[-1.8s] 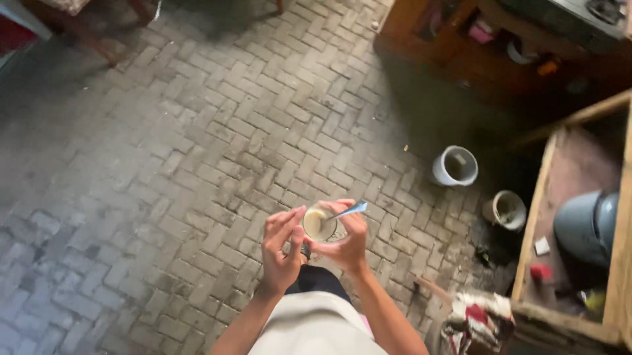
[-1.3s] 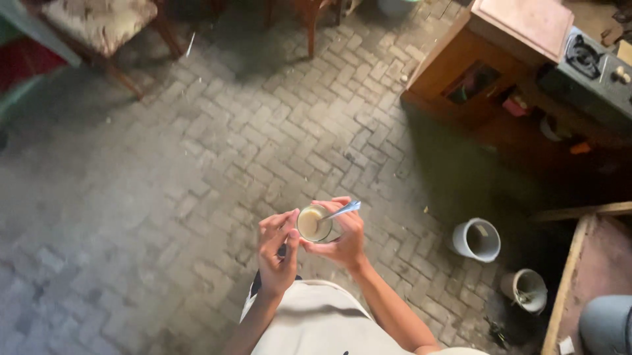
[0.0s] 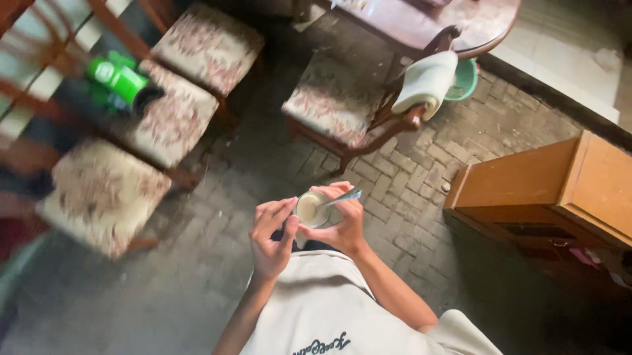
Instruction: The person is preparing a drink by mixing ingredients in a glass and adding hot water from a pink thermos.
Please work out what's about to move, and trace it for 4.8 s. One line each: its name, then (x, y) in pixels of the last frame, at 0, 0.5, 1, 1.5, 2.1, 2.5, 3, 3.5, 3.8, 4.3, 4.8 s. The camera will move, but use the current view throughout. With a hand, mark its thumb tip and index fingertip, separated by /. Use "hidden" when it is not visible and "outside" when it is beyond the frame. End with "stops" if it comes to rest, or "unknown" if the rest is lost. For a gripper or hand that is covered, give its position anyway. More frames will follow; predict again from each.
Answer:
glass of creamy drink: (313, 209) (310, 22) outside outside outside outside outside outside outside outside outside
metal spoon: (340, 199) outside outside outside outside outside outside outside outside outside outside
left hand: (295, 217)/(294, 201) (295, 41)/(296, 33) outside outside outside outside outside outside outside outside outside
right hand: (302, 222)/(316, 191) (298, 61)/(316, 31) outside outside outside outside outside outside outside outside outside

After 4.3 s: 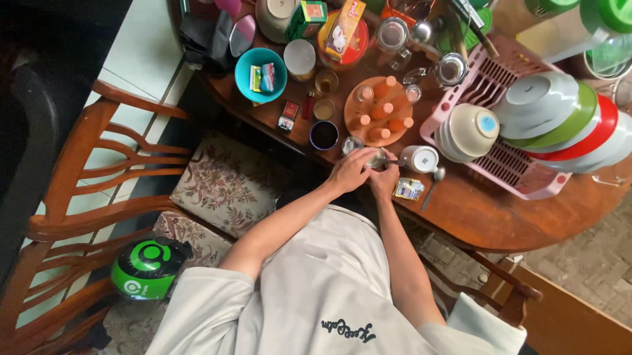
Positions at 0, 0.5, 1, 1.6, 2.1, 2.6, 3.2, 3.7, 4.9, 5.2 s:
clear ribbed glass with tea bag: (352, 146) hidden hidden (355, 196) (328, 199) (306, 246) (343, 334) outside outside outside
left hand: (369, 168)/(374, 151) (354, 150)/(362, 130) (347, 169)/(360, 141) (358, 216)/(361, 173) (334, 220)/(328, 170) (305, 264)/(314, 224) outside/(368, 334) outside outside outside
right hand: (365, 163)/(384, 148) (358, 175)/(384, 165) (365, 210)/(383, 210) (338, 205)/(358, 178) (308, 207)/(334, 175) (286, 246)/(319, 231) (329, 328)/(367, 337) outside outside outside

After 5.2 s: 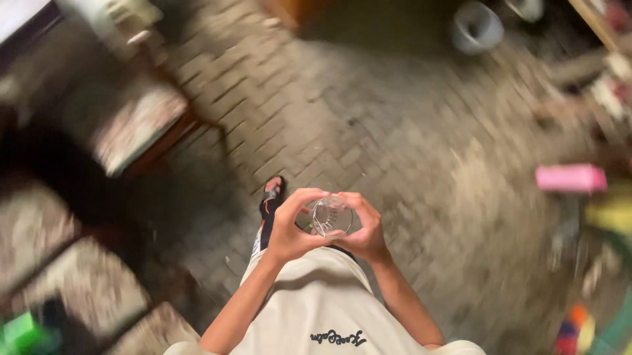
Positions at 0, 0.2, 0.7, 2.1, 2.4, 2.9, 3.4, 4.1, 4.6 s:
clear ribbed glass with tea bag: (330, 217) (272, 221) (81, 249) outside outside outside outside outside outside
left hand: (338, 234)/(325, 195) (283, 236)/(252, 206) (88, 256)/(41, 248) outside outside outside outside outside outside
right hand: (321, 234)/(338, 198) (270, 241)/(270, 204) (123, 246)/(88, 227) outside outside outside outside outside outside

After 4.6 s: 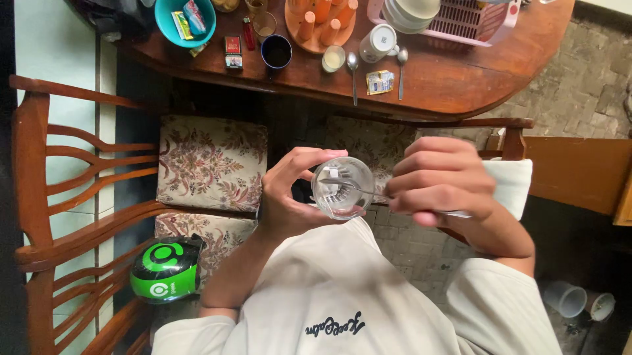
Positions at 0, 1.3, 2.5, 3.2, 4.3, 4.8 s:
metal spoon: (380, 196) (240, 338) outside outside outside outside
clear ribbed glass with tea bag: (343, 187) outside outside outside outside outside
left hand: (360, 210)/(334, 154) outside outside outside outside outside
right hand: (423, 223)/(400, 195) (243, 348)/(243, 347) outside outside outside outside

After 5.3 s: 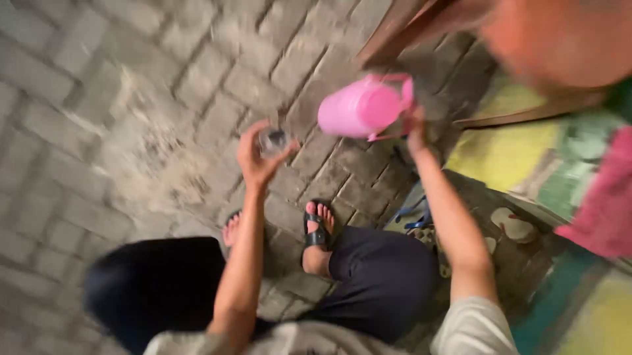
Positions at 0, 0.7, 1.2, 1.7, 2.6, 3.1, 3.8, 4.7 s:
metal spoon: (308, 223) (296, 143) hidden hidden hidden hidden (302, 142) (302, 142)
clear ribbed glass with tea bag: (274, 142) (283, 151) stops
pink thermos: (354, 110) (354, 134) (349, 152) (350, 160) (321, 179) (312, 181) (314, 182) (307, 182)
pink thermos cap: (380, 106) (374, 139) hidden hidden (269, 182) (247, 173) (240, 178) (234, 180)
left hand: (295, 144)/(270, 122) (294, 162)/(278, 136) (391, 154)/(409, 138) (382, 151)/(377, 113) (307, 177)/(328, 177) (287, 168)/(282, 133) (248, 189)/(262, 157) (237, 192)/(252, 160)
right hand: (416, 105)/(408, 104) (419, 98)/(408, 103) (420, 122)/(406, 115) (406, 129)/(403, 130) (368, 169)/(376, 187) (354, 168)/(368, 185) (345, 163)/(355, 176) (338, 159)/(345, 168)

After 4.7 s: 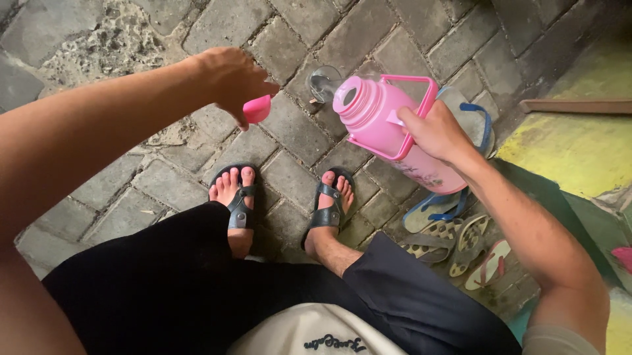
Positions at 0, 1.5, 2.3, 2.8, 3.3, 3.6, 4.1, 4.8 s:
pink thermos: (397, 131) (407, 121) (414, 120) (398, 136) (395, 132) stops
right hand: (401, 112)/(405, 128) (439, 117)/(446, 144) (464, 119)/(464, 145) (414, 126)/(421, 150) (406, 115)/(407, 130) (401, 114)/(407, 130) stops

